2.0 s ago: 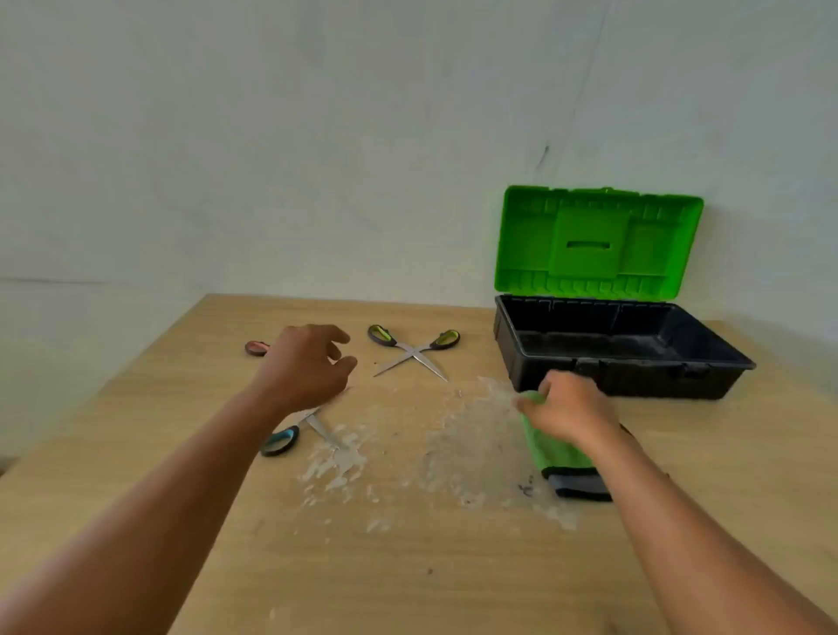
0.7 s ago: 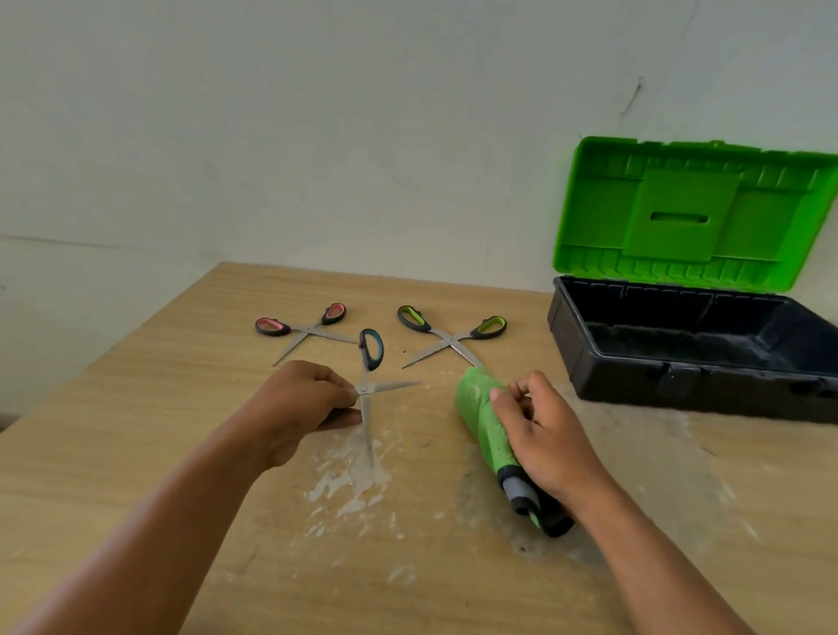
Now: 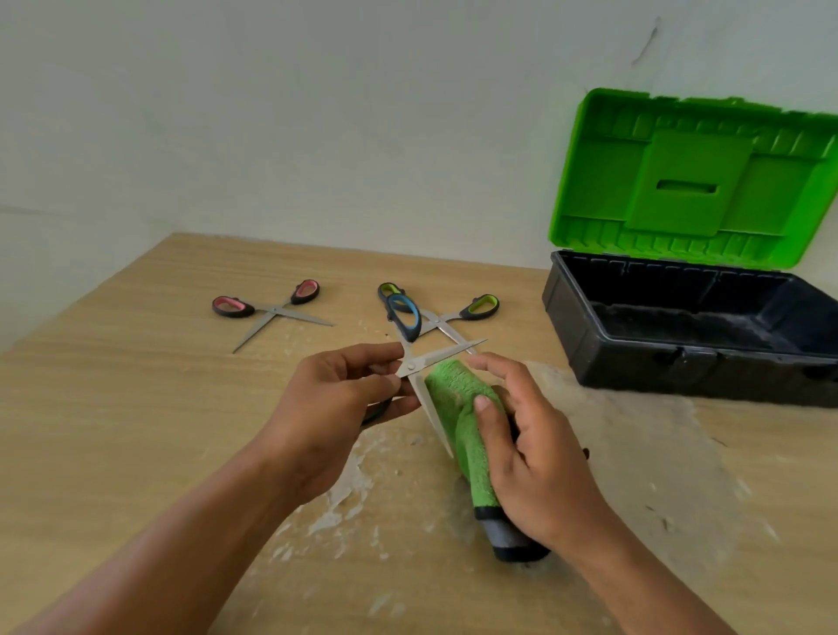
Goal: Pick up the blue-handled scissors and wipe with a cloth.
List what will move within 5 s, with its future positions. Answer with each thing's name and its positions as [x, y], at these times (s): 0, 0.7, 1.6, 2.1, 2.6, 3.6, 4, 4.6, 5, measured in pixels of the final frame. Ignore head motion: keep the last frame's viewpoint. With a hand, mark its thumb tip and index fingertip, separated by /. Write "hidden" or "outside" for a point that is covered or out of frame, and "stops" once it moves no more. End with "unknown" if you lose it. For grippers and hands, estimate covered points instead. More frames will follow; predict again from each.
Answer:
blue-handled scissors: [411, 367] [425, 383] [398, 366] [378, 347] [416, 373] [436, 392] [433, 391] stops
green cloth with black trim: [474, 439] [467, 469] [462, 475] [483, 469] [506, 452] [481, 452] [473, 448] stops
left hand: [395, 387]/[407, 354] [417, 398]/[429, 365] [385, 380]/[395, 348] [368, 361]/[377, 328] [406, 387]/[417, 348] [427, 402]/[441, 364] [429, 397]/[440, 359] [419, 396]/[433, 356] [423, 396]/[433, 359]
right hand: [473, 399]/[458, 364] [447, 413]/[434, 388] [442, 433]/[421, 418] [449, 460]/[451, 473] [469, 421]/[471, 392] [459, 435]/[443, 403] [453, 442]/[434, 404] [449, 431]/[430, 401] [444, 432]/[435, 402]

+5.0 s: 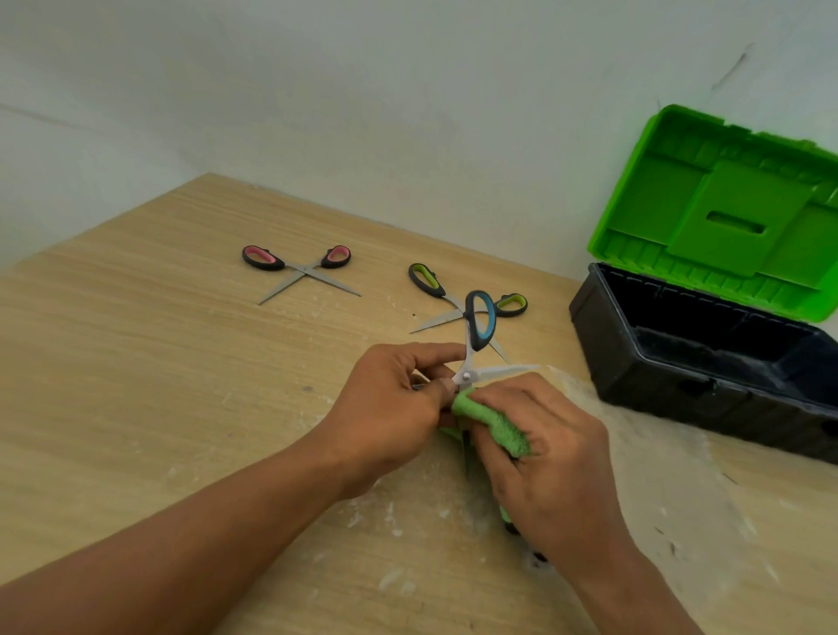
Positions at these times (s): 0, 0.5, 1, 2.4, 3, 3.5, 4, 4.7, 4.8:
blue-handled scissors: [467, 376] [458, 370] [457, 370] [473, 370] [455, 367] [471, 378] [446, 344] [471, 359] [474, 362]
green cloth with black trim: [498, 439] [491, 452] [497, 448] [510, 434] [486, 463] [502, 438] [491, 461] [537, 431] [540, 428]
left hand: [457, 380]/[471, 345] [441, 377]/[462, 350] [436, 377]/[457, 351] [450, 376]/[474, 351] [435, 376]/[458, 350] [454, 383]/[477, 358] [429, 353]/[452, 324] [456, 367]/[477, 341] [461, 371]/[482, 344]
right hand: [473, 420]/[470, 388] [467, 438]/[450, 415] [463, 429]/[453, 406] [480, 407]/[479, 379] [454, 454]/[443, 431] [471, 410]/[464, 380] [494, 470]/[460, 464] [503, 402]/[506, 374] [505, 402]/[522, 364]

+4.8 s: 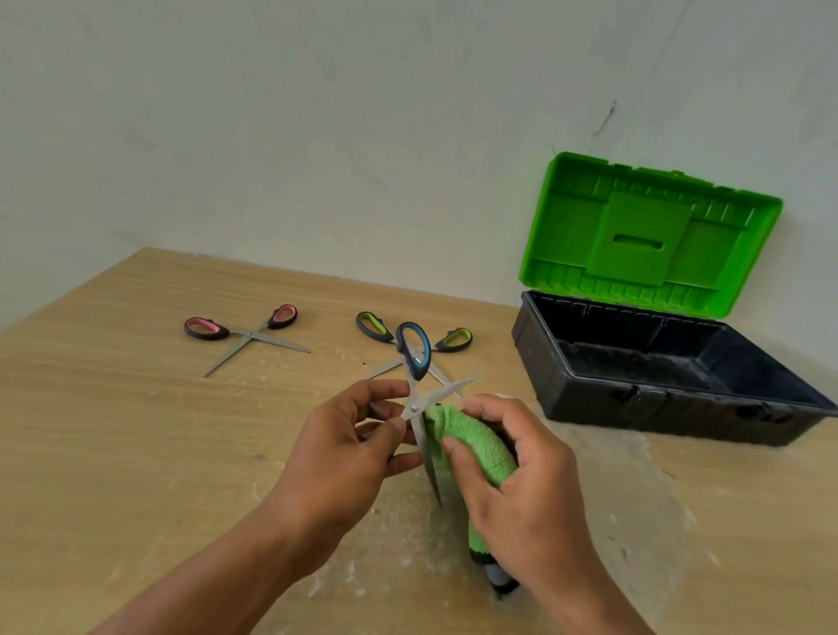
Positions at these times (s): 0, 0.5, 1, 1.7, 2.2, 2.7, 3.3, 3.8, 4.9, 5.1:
blue-handled scissors: [414, 407] [434, 425] [436, 430] [416, 413] [420, 417] [409, 405] [426, 420] [419, 416] [434, 431] [439, 431]
green cloth with black trim: [481, 461] [485, 448] [484, 445] [494, 436] [474, 453] [466, 451] [473, 436] [453, 437] [460, 442] [466, 442]
left hand: [403, 417]/[418, 389] [423, 438]/[444, 408] [431, 440]/[458, 411] [406, 424]/[421, 388] [410, 430]/[426, 392] [402, 419]/[414, 381] [417, 437]/[432, 396] [412, 433]/[431, 395] [428, 445]/[455, 407] [427, 448]/[471, 406]
right hand: [446, 441]/[457, 403] [463, 428]/[468, 400] [460, 420]/[471, 401] [511, 407]/[514, 389] [456, 447]/[443, 419] [455, 465]/[457, 406] [455, 440]/[471, 410] [446, 445]/[449, 407] [457, 436]/[455, 405] [464, 425]/[468, 396]

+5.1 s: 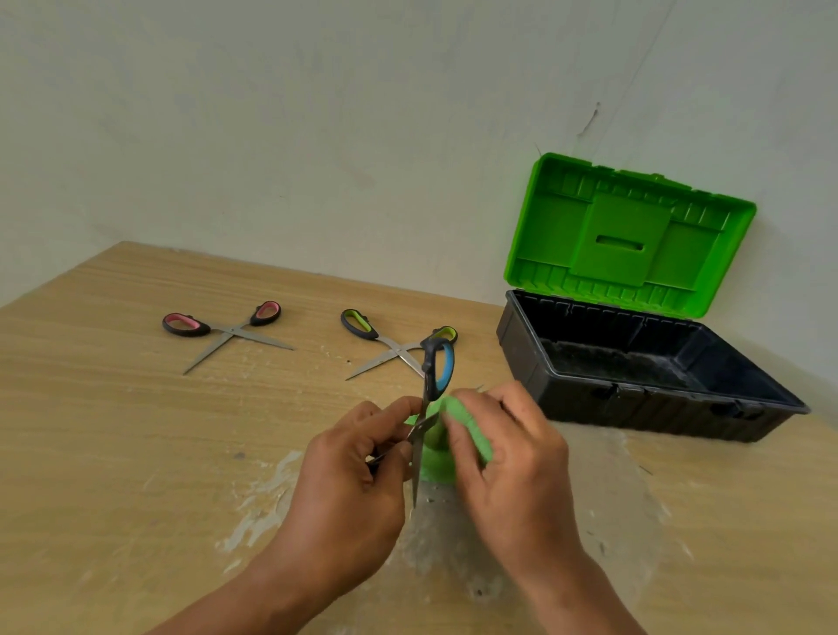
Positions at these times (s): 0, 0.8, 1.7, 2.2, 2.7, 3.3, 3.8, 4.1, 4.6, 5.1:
blue-handled scissors: [420, 427] [421, 427] [416, 424] [414, 423] [402, 419] [404, 417] [389, 413] [378, 407] [339, 354] [361, 374]
green cloth with black trim: [448, 439] [471, 432] [467, 433] [474, 424] [447, 430] [454, 419] [416, 441] [412, 434] [413, 452] [459, 435]
left hand: [409, 444]/[453, 402] [411, 442]/[437, 404] [405, 436]/[425, 398] [401, 438]/[420, 397] [391, 434]/[400, 399] [390, 435]/[403, 404] [381, 426]/[397, 396] [363, 419]/[378, 390] [333, 376]/[332, 333] [359, 378]/[362, 365]
right hand: [446, 422]/[451, 393] [481, 398]/[494, 376] [465, 410]/[479, 388] [491, 394]/[499, 372] [456, 418]/[455, 383] [469, 404]/[462, 379] [421, 450]/[398, 421] [415, 474]/[385, 448] [442, 464]/[411, 451] [490, 412]/[483, 385]

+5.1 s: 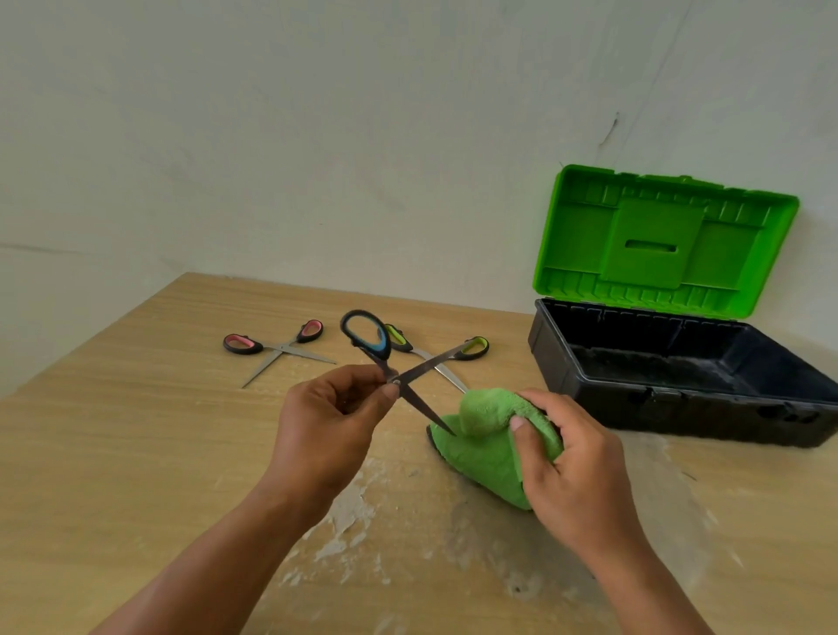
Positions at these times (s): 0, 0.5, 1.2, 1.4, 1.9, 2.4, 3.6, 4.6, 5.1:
blue-handled scissors: [398, 382] [423, 407] [404, 389] [403, 391] [423, 407] [435, 413] [439, 417] [450, 436] [444, 439]
green cloth with black trim: [491, 439] [476, 439] [491, 440] [496, 438] [509, 434] [510, 436] [479, 450] stops
left hand: [396, 386]/[398, 375] [417, 410]/[420, 390] [400, 393]/[406, 375] [399, 391]/[403, 373] [407, 410]/[424, 392] [411, 415]/[434, 399] [433, 441]/[439, 401] [440, 443]/[455, 413] [438, 441]/[455, 417]
right hand: [520, 416]/[513, 390] [494, 421]/[495, 392] [515, 415]/[521, 384] [527, 411]/[531, 384] [540, 406]/[546, 381] [540, 409]/[532, 378] [471, 455]/[475, 402] [480, 412]/[492, 389] [483, 406]/[493, 388]

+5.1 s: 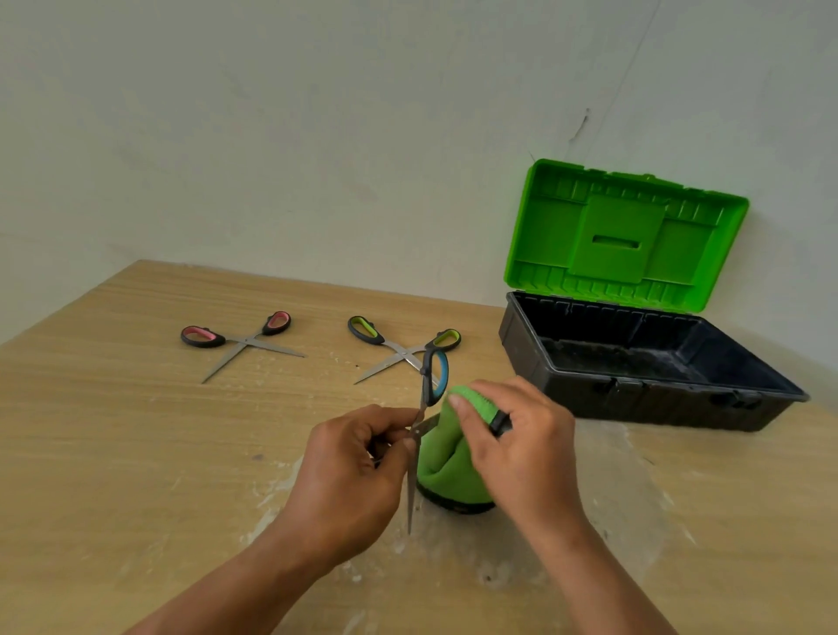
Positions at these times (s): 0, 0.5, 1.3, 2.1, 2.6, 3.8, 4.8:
blue-handled scissors: [416, 432] [418, 431] [421, 426] [418, 426] [419, 425] [400, 414] [391, 412]
green cloth with black trim: [457, 446] [458, 452] [482, 424] [455, 452] [447, 461] [424, 448] [414, 444]
left hand: [410, 435]/[427, 411] [415, 435]/[435, 413] [413, 434]/[422, 408] [411, 436]/[424, 417] [423, 433]/[437, 418] [387, 421]/[401, 403] [373, 419]/[391, 407]
right hand: [455, 398]/[465, 381] [452, 411]/[461, 391] [483, 397]/[495, 379] [453, 412]/[457, 389] [437, 426]/[440, 403] [423, 443]/[420, 410] [408, 437]/[395, 409]

